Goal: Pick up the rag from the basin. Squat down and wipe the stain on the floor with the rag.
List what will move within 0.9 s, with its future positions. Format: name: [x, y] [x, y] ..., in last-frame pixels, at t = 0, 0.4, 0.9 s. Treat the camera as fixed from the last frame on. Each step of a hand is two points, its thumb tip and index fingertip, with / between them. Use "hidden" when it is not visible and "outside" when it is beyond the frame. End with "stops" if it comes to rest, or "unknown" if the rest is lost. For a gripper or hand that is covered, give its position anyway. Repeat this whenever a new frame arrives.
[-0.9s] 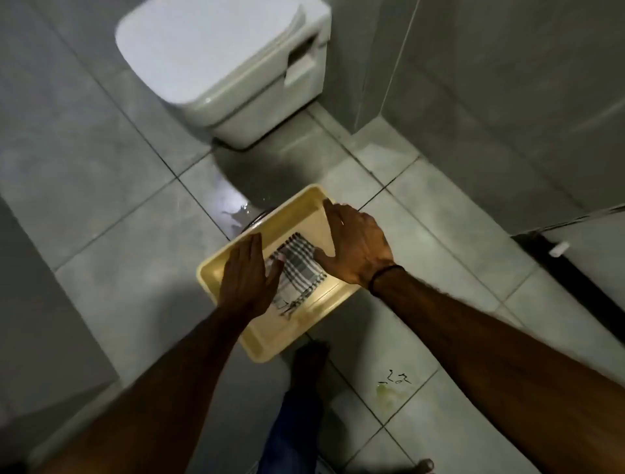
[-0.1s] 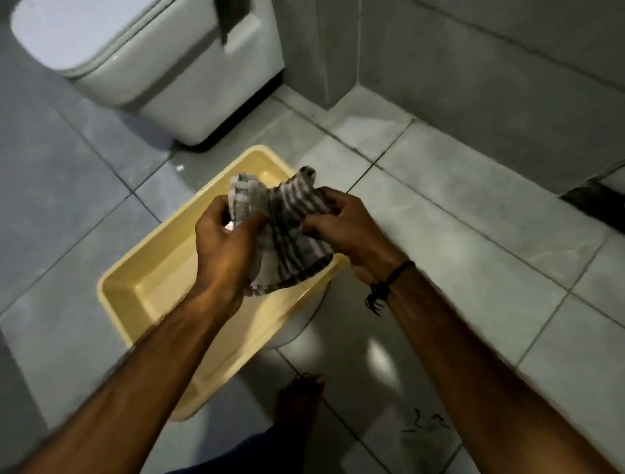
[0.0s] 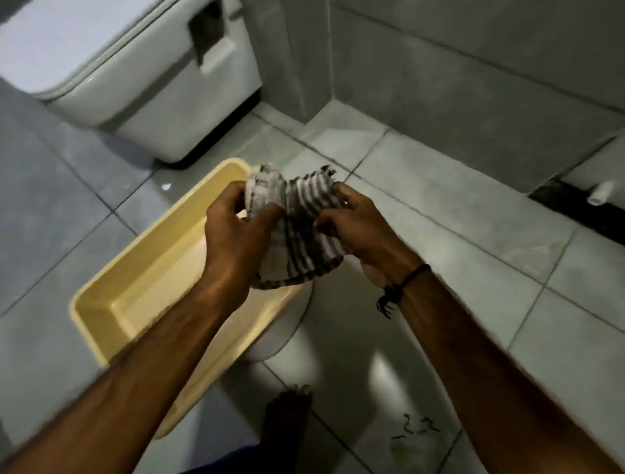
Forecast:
checkered rag: [294, 228] [446, 294] outside
left hand: [288, 204]/[285, 188] [461, 285]/[449, 265] outside
right hand: [328, 225]/[315, 200] [470, 305]/[453, 278] outside

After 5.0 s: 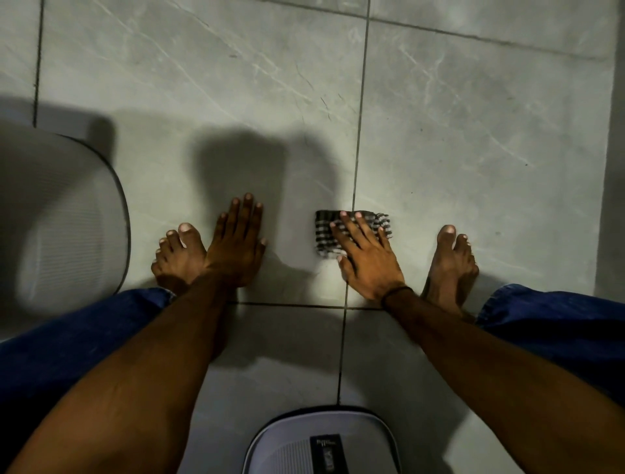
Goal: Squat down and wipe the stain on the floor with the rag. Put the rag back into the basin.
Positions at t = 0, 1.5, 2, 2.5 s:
checkered rag: [351, 234] [142, 162] outside outside
left hand: [262, 240]/[254, 205] outside/[82, 102] outside outside
right hand: [342, 255]/[337, 223] [206, 111]/[160, 100] outside outside

